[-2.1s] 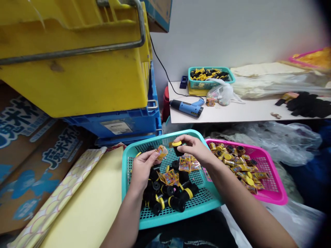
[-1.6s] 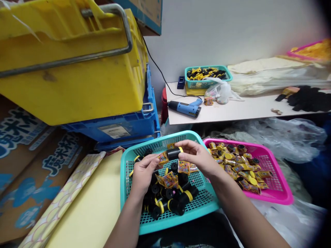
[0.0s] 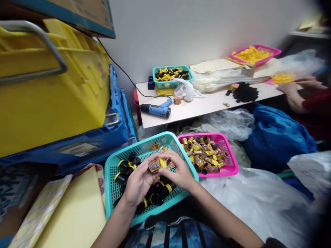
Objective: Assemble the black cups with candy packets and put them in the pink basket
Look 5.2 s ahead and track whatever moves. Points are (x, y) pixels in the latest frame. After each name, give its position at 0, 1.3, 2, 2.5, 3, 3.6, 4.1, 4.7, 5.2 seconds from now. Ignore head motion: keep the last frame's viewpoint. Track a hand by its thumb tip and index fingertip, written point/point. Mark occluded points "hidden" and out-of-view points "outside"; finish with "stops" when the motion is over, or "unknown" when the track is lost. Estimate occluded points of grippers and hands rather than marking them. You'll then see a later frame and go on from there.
black cup with yellow lid: hidden hidden hidden hidden (144, 149) (148, 152) (149, 158) (153, 159) (158, 163)
orange printed candy packet: hidden (164, 155) (143, 152) (129, 162) (128, 160) (140, 153) (146, 159) (150, 160) (154, 166)
right hand: (159, 171)/(157, 159) (164, 159)/(164, 156) (144, 155)/(151, 158) (147, 176)/(143, 170) (144, 152)/(144, 147) (148, 156)/(149, 150) (155, 149)/(146, 152) (159, 159)/(154, 151) (163, 170)/(158, 156)

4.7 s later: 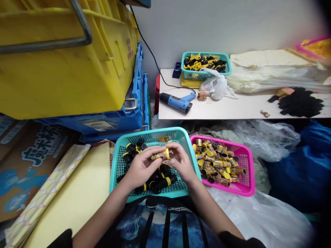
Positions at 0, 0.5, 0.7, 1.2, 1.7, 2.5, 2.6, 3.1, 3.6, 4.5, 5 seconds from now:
black cup with yellow lid: (161, 156) (167, 162) (164, 158) (165, 162) (164, 160) hidden hidden hidden hidden hidden hidden
orange printed candy packet: (159, 156) (162, 163) (160, 157) (162, 162) (161, 160) hidden hidden hidden hidden hidden hidden
orange printed candy packet: hidden hidden hidden hidden hidden (165, 158) (165, 157) (151, 148) (149, 144) (146, 145) (153, 149)
left hand: (161, 160)/(165, 149) (158, 162)/(161, 159) (159, 161)/(163, 153) (171, 169)/(172, 159) (170, 170)/(167, 158) (147, 162)/(151, 161) (149, 163)/(150, 163) (152, 151)/(148, 144) (146, 144)/(145, 139) (142, 142)/(144, 140) (159, 154)/(156, 144)
right hand: (168, 158)/(165, 148) (170, 171)/(168, 154) (166, 171)/(169, 155) (174, 160)/(163, 150) (173, 164)/(170, 154) (170, 154)/(170, 154) (161, 153)/(161, 156) (153, 150)/(156, 155) (151, 153)/(154, 151) (161, 147)/(162, 140) (161, 152)/(160, 143)

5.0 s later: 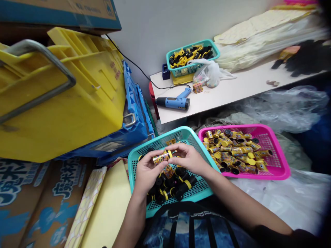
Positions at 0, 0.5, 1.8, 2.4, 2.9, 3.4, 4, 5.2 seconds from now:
black cup with yellow lid: (164, 156) (166, 162) (167, 168) hidden hidden hidden hidden hidden
orange printed candy packet: (161, 158) (162, 164) (165, 169) hidden hidden hidden hidden hidden
black cup with yellow lid: hidden hidden hidden hidden hidden hidden (158, 182) (161, 162)
orange printed candy packet: hidden hidden hidden (188, 158) (180, 154) (162, 154) (147, 159) (156, 164)
left hand: (168, 162)/(163, 153) (171, 167)/(166, 157) (176, 174)/(171, 163) (168, 168)/(172, 164) (167, 163)/(171, 160) (164, 155)/(160, 148) (144, 156)/(147, 155) (164, 167)/(161, 156)
right hand: (169, 159)/(167, 150) (172, 156)/(163, 156) (173, 166)/(167, 158) (190, 151)/(191, 147) (180, 157)/(180, 157) (164, 155)/(171, 158) (162, 185)/(159, 180) (166, 165)/(166, 155)

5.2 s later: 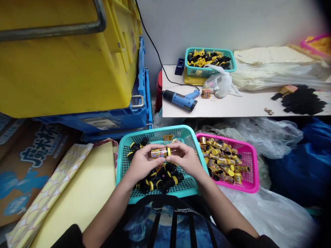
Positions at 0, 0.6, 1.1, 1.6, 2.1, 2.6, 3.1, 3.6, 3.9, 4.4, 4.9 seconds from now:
black cup with yellow lid: (162, 152) (164, 157) (231, 154) hidden hidden hidden hidden hidden hidden hidden hidden
orange printed candy packet: (159, 153) (160, 157) (228, 155) hidden hidden hidden hidden hidden hidden hidden hidden
black cup with yellow lid: hidden hidden hidden hidden hidden hidden (143, 162) (158, 148) (166, 150) (168, 156) (169, 158)
orange printed candy packet: hidden hidden hidden (174, 154) (163, 147) (149, 143) (135, 143) (147, 150) (156, 153) (163, 155) (165, 158)
left hand: (165, 158)/(163, 147) (171, 162)/(168, 152) (153, 157)/(156, 152) (155, 160)/(159, 157) (160, 146)/(158, 140) (148, 142)/(145, 135) (131, 141)/(131, 139) (143, 148)/(144, 146) (153, 149)/(154, 147) (172, 159)/(169, 150) (177, 163)/(172, 153)
right hand: (167, 157)/(168, 147) (171, 152)/(163, 150) (217, 149)/(222, 142) (177, 152)/(179, 154) (161, 148)/(163, 150) (154, 148)/(157, 151) (143, 166)/(145, 160) (158, 154)/(161, 144) (164, 159)/(167, 147) (177, 148)/(163, 146) (176, 153)/(166, 151)

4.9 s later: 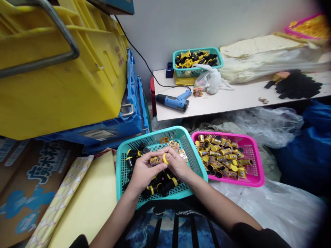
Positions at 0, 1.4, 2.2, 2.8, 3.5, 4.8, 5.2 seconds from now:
black cup with yellow lid: hidden hidden hidden hidden hidden (168, 157) (175, 158)
orange printed candy packet: hidden hidden (159, 149) (154, 151) (131, 150) (162, 158) (171, 159)
left hand: (168, 165)/(164, 154) (149, 154)/(151, 145) (154, 157)/(156, 150) (149, 149)/(149, 150) (128, 149)/(129, 146) (169, 161)/(167, 152) (180, 162)/(177, 153)

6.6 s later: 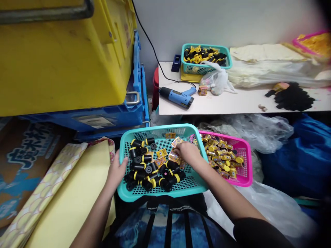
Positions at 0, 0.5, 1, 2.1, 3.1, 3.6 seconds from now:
black cup with yellow lid: hidden hidden hidden (169, 147) (164, 158) (170, 161)
orange printed candy packet: (176, 153) (172, 144) (146, 141) (155, 152) (161, 158) (169, 160)
left hand: (127, 155)/(123, 146) (170, 150)/(170, 143) (147, 139)/(142, 131) (153, 149)/(154, 147) (169, 163)/(167, 154) (177, 166)/(174, 156)
right hand: (175, 150)/(177, 151) (170, 150)/(172, 154) (160, 136)/(158, 140) (172, 146)/(172, 141) (172, 154)/(159, 149) (180, 157)/(168, 150)

